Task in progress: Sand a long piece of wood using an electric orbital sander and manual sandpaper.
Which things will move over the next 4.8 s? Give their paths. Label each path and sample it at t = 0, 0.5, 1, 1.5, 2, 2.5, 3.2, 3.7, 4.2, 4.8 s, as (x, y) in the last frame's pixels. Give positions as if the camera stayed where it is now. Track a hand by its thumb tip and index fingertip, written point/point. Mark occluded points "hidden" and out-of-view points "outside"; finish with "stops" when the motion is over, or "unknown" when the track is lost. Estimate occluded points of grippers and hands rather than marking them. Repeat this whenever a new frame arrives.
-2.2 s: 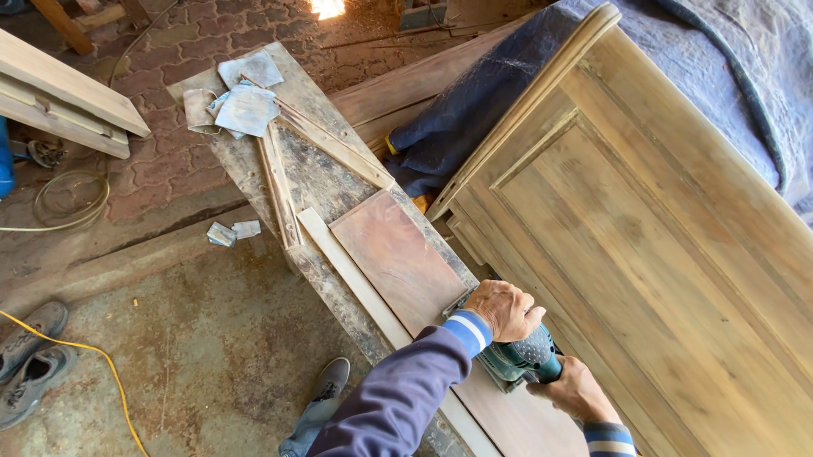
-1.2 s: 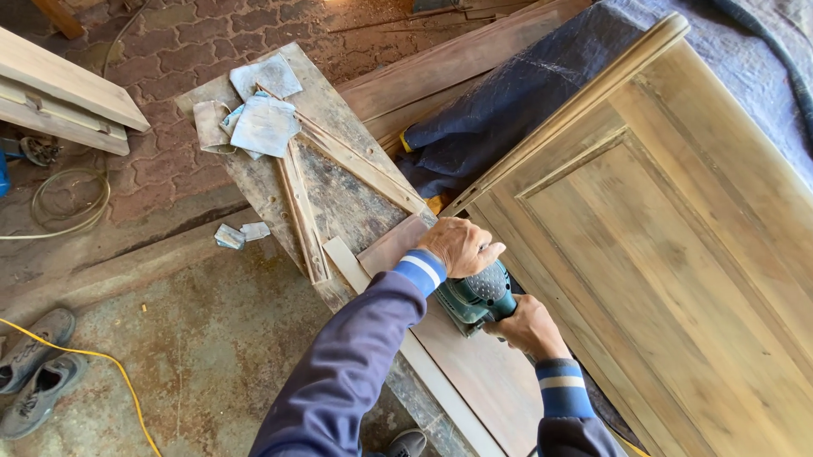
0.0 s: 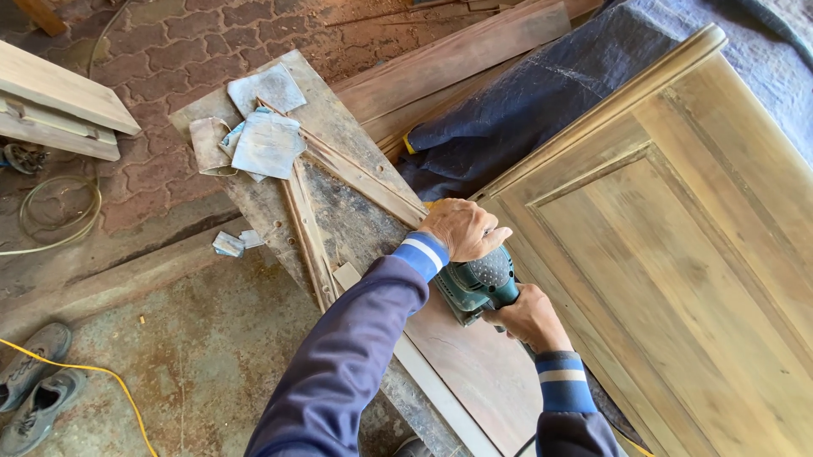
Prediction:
teal electric orbital sander: (476, 279) (454, 273) (513, 332) (593, 429) outside outside outside outside outside (575, 452)
left hand: (507, 231)/(483, 233) (480, 224)/(458, 229) (546, 286)/(520, 286) (641, 395)/(606, 386) outside outside outside/(619, 452) outside outside (620, 425)/(590, 418)
right hand: (484, 314)/(495, 314) (466, 310)/(476, 307) (521, 368)/(531, 365) outside outside outside outside outside outside outside

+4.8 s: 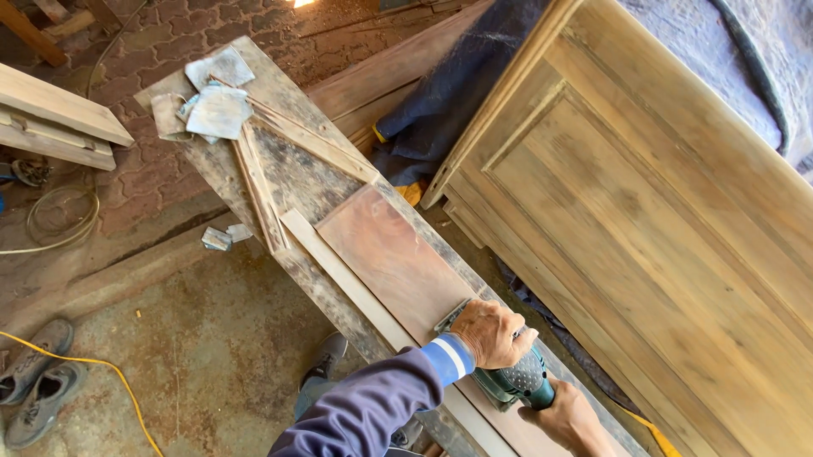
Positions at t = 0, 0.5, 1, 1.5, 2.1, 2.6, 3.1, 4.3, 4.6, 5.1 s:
teal electric orbital sander: (507, 371) (458, 291) (396, 215) (432, 254) (534, 364) (595, 440) (565, 397) (397, 223) (374, 207) (408, 226)
left hand: (535, 332)/(513, 333) (474, 246)/(457, 252) (413, 169)/(399, 180) (451, 209)/(435, 217) (568, 324)/(545, 324) (635, 407)/(604, 401) (596, 362)/(573, 360) (410, 176)/(398, 185) (384, 158)/(373, 168) (422, 179)/(410, 189)
right hand: (522, 413)/(533, 400) (472, 331)/(484, 322) (410, 252)/(418, 242) (445, 292)/(452, 284) (545, 408)/(556, 400) outside (582, 441)/(596, 432) (413, 258)/(424, 253) (390, 241)/(405, 238) (421, 259)/(435, 260)

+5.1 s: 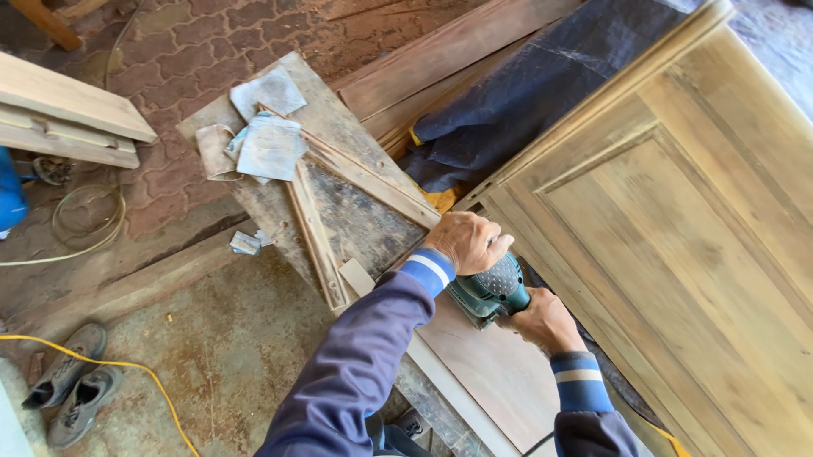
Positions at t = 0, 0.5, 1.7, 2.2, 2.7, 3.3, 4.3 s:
teal electric orbital sander: (486, 283) (557, 358) (533, 341) (609, 441) outside outside (504, 351)
left hand: (510, 238)/(491, 242) (592, 316)/(564, 316) (568, 298)/(540, 298) (658, 409)/(623, 399) outside outside (532, 311)/(508, 312)
right hand: (499, 320)/(512, 320) (565, 399)/(579, 395) (542, 379)/(554, 377) outside outside outside (516, 389)/(529, 378)

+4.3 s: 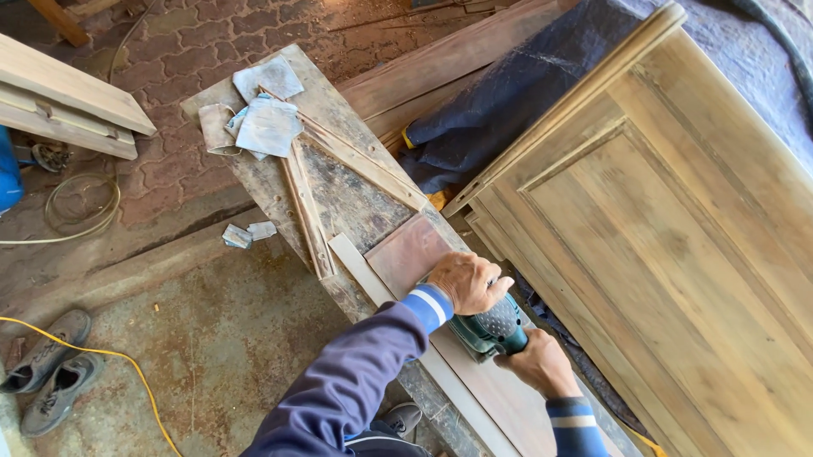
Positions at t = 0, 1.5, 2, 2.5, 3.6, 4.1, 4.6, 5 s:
teal electric orbital sander: (486, 322) (528, 396) (485, 356) (413, 283) (525, 426) outside outside (517, 402)
left hand: (511, 279)/(489, 284) (557, 358)/(532, 361) (509, 316)/(488, 319) (432, 240)/(415, 249) (558, 394)/(525, 394) outside (606, 456)/(573, 443) (544, 366)/(516, 369)
right hand: (499, 361)/(511, 351) (537, 439)/(547, 425) (494, 399)/(508, 389) (423, 324)/(438, 315) outside/(539, 456) unknown

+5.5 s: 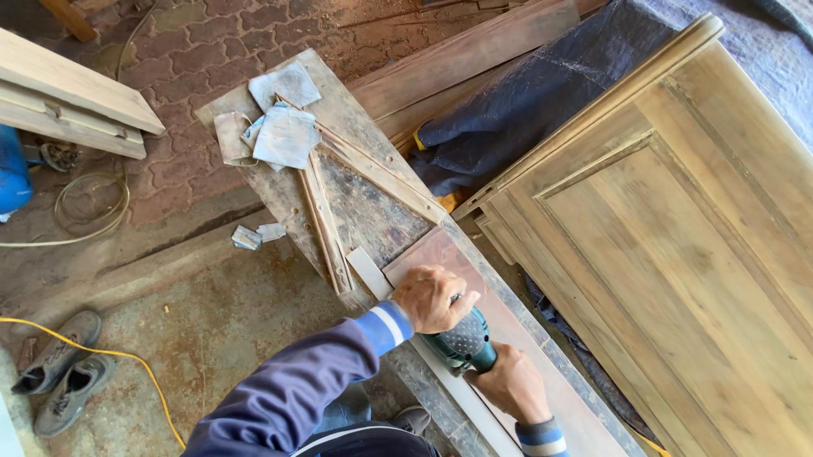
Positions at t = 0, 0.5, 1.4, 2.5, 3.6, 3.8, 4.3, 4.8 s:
teal electric orbital sander: (457, 338) (451, 263) (445, 277) (504, 308) (457, 301) (483, 331) outside outside
left hand: (477, 295)/(456, 300) (472, 218)/(454, 225) (464, 234)/(446, 240) (547, 273)/(523, 270) (475, 261)/(462, 263) (503, 295)/(485, 296) (628, 447)/(600, 442) outside
right hand: (465, 372)/(479, 360) (459, 300)/(471, 289) (455, 318)/(464, 308) (502, 346)/(516, 349) (476, 345)/(475, 331) (501, 381)/(499, 368) outside outside

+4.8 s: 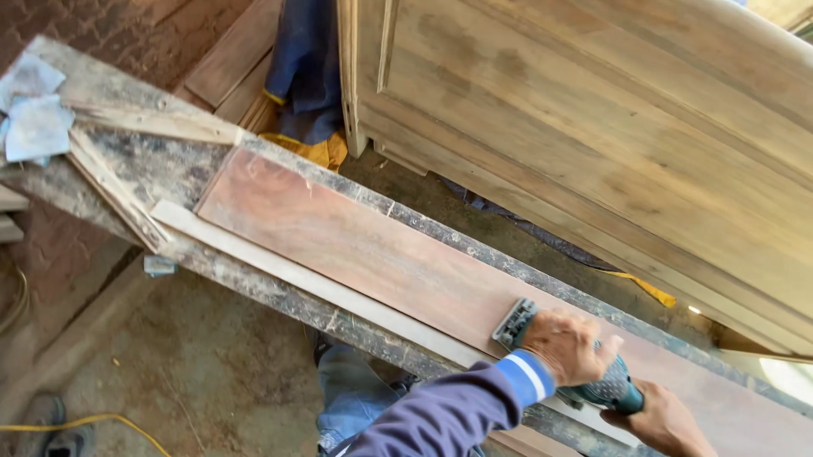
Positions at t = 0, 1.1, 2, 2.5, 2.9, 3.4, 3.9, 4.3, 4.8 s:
teal electric orbital sander: (586, 377) (410, 298) (477, 305) (595, 341) (581, 317) (479, 266) (377, 227) (313, 186) (258, 166)
left hand: (615, 340)/(586, 345) (410, 255)/(395, 267) (489, 261)/(468, 269) (625, 306)/(592, 304) (603, 281)/(573, 287) (483, 215)/(463, 230) (368, 170)/(358, 186) (303, 130)/(300, 146) (243, 111)/(241, 127)
right hand: (602, 414)/(614, 401) (441, 333)/(446, 312) (503, 341)/(516, 327) (612, 374)/(628, 364) (601, 351)/(615, 340) (508, 296)/(517, 283) (406, 255)/(418, 243) (333, 217)/(352, 211) (281, 193)/(301, 186)

